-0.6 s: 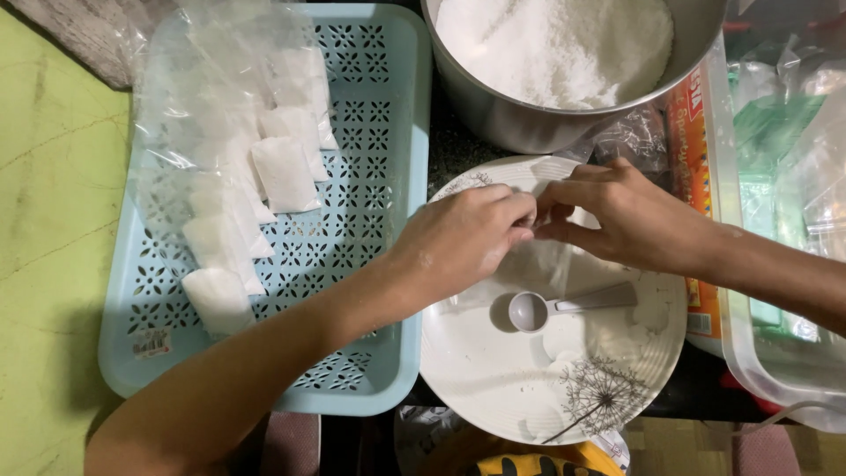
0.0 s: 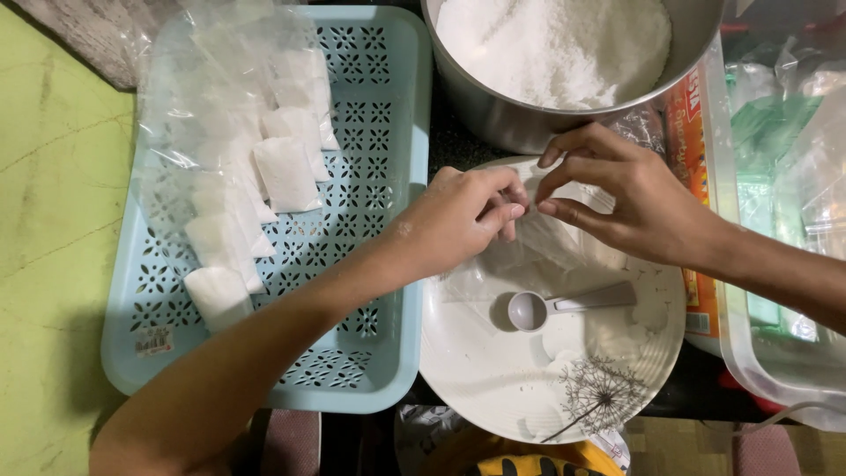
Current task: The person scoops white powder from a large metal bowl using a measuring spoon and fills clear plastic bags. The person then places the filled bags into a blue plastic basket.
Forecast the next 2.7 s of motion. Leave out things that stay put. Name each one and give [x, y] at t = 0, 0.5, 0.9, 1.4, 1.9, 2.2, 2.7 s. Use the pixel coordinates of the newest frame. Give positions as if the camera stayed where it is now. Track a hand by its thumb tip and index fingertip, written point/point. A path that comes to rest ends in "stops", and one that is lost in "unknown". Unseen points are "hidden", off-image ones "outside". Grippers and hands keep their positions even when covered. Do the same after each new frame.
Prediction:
empty clear plastic bag: [529, 243] [512, 248] [484, 219] [497, 285] [514, 284] [521, 283] [531, 294]
left hand: [523, 208]/[524, 211] [526, 181]/[525, 161] [467, 101]/[472, 79] [512, 230]/[548, 255] [467, 101]/[502, 118] [541, 193]/[541, 185] [546, 236]/[540, 229]
right hand: [544, 212]/[541, 198] [539, 238]/[543, 221] [542, 242]/[545, 230] [563, 181]/[547, 168] [586, 188]/[547, 182] [589, 218]/[547, 217] [560, 209]/[560, 185]

